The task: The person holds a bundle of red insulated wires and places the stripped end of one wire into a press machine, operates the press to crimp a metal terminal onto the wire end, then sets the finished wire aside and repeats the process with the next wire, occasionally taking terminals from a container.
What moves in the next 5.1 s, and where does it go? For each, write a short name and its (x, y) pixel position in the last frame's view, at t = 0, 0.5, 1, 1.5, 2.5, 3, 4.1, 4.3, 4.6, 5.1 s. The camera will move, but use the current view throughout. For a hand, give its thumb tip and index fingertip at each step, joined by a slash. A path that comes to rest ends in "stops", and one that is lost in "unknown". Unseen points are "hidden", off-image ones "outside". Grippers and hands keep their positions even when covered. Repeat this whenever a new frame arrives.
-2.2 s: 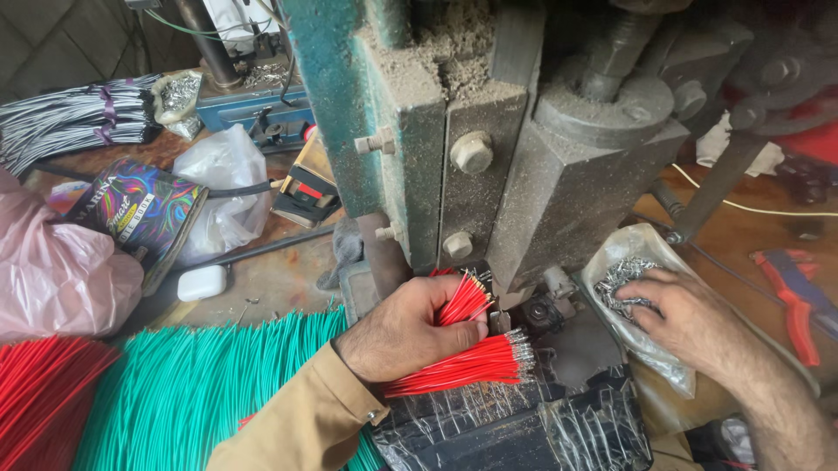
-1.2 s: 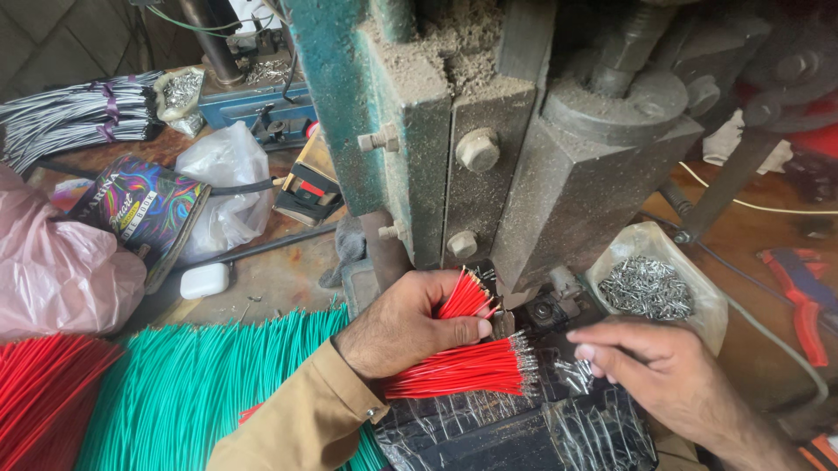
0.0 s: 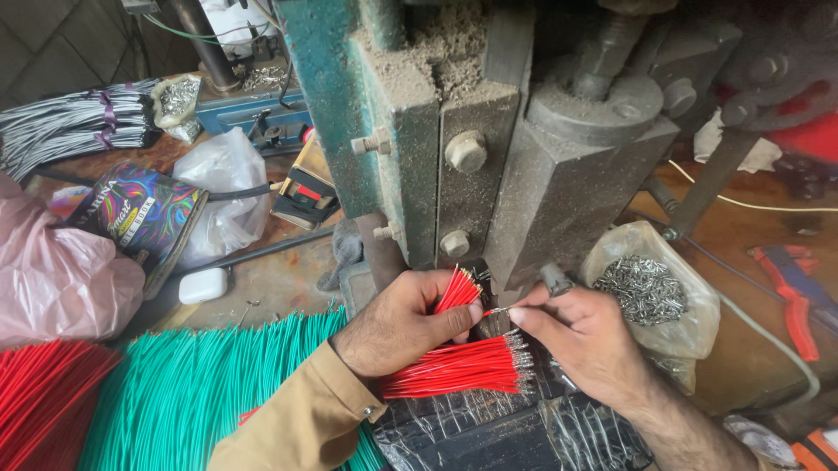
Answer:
left hand: (483, 316)/(478, 323) (482, 316)/(476, 325) (479, 320)/(481, 319) (477, 313)/(473, 320) (482, 323)/(476, 326) (476, 315)/(472, 321) (483, 337)/(476, 334) (478, 322)/(474, 328) (481, 324)/(472, 324) (476, 316)/(474, 320)
right hand: (523, 319)/(513, 315) (579, 363)/(576, 351) (568, 318)/(561, 306) (516, 313)/(512, 315) (591, 362)/(584, 348) (536, 317)/(524, 310) (557, 346)/(545, 334) (581, 371)/(573, 355) (565, 338)/(556, 330) (517, 313)/(510, 315)

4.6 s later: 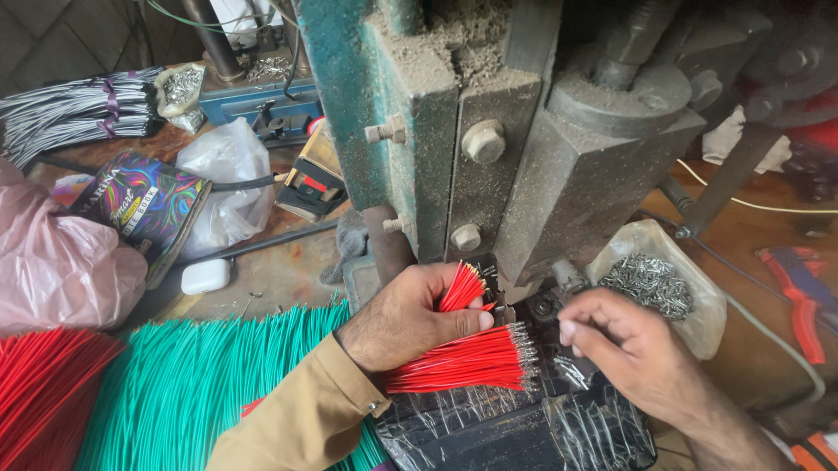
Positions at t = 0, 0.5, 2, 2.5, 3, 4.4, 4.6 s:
left hand: (489, 320)/(480, 320) (484, 311)/(481, 315) (491, 340)/(479, 325) (487, 321)/(484, 323) (484, 319)/(484, 316) (495, 315)/(490, 325) (491, 328)/(488, 324)
right hand: (572, 335)/(563, 326) (524, 309)/(516, 311) (561, 369)/(562, 347) (569, 362)/(567, 343) (570, 319)/(562, 309) (526, 316)/(518, 312) (550, 339)/(542, 327)

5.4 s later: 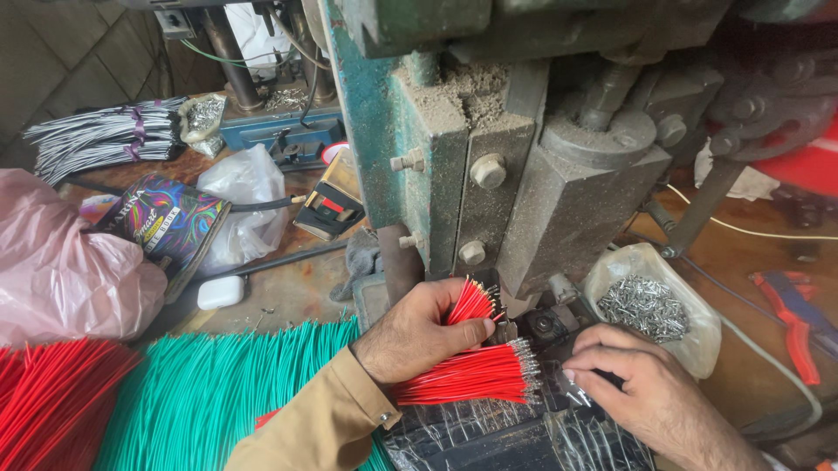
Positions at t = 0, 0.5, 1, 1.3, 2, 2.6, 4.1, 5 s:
right hand: (574, 377)/(569, 363) (574, 373)/(574, 357) (551, 332)/(539, 321) (527, 323)/(519, 323) (541, 343)/(528, 332) (570, 373)/(579, 371) (548, 347)/(534, 335) (586, 393)/(586, 384)

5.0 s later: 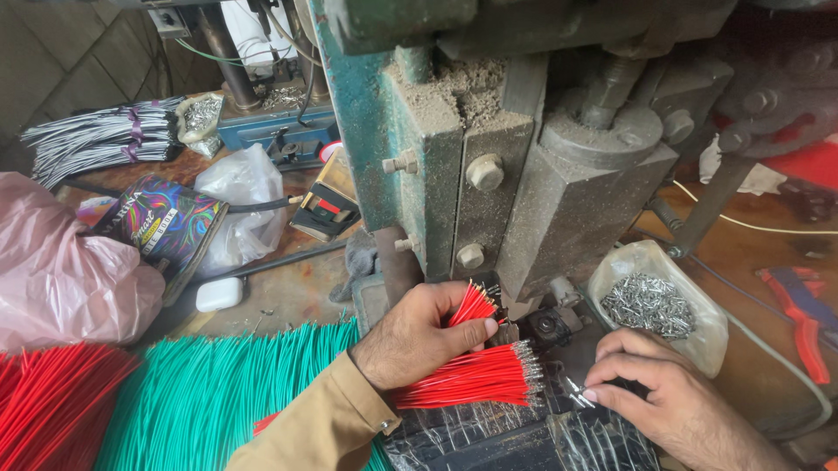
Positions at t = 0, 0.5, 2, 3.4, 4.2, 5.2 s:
right hand: (591, 397)/(591, 387) (573, 332)/(558, 319) (576, 387)/(573, 367) (544, 343)/(532, 333) (590, 383)/(581, 370) (529, 326)/(525, 328)

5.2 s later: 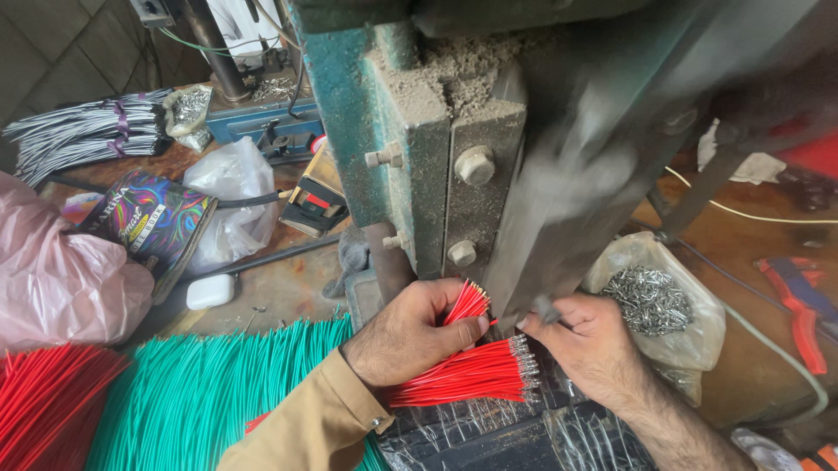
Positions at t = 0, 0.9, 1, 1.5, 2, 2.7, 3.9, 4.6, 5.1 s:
handful of silver terminals: hidden hidden hidden hidden hidden (622, 306) (561, 384) stops
right hand: (524, 322)/(520, 324) (570, 352)/(561, 345) (563, 332)/(550, 320) (524, 323)/(517, 321) (525, 323)/(524, 330) (626, 315)/(622, 296) (583, 388)/(576, 370) (579, 384)/(576, 373) (567, 342)/(558, 325)

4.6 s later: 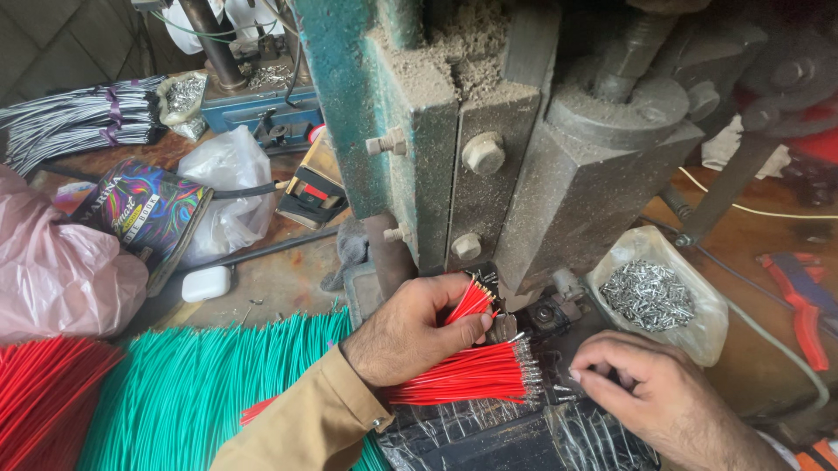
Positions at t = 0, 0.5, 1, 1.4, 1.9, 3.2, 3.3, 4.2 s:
left hand: (488, 326)/(487, 323) (489, 327)/(486, 324) (485, 317)/(482, 318) (487, 321)/(484, 323) (492, 343)/(486, 331) (493, 334)/(489, 323) (493, 333)/(489, 323) (486, 320)/(481, 324)
right hand: (581, 380)/(578, 368) (570, 338)/(562, 320) (529, 314)/(524, 316) (527, 317)/(523, 319) (565, 348)/(553, 338) (583, 358)/(580, 345) (591, 350)/(574, 330) (525, 318)/(517, 319)

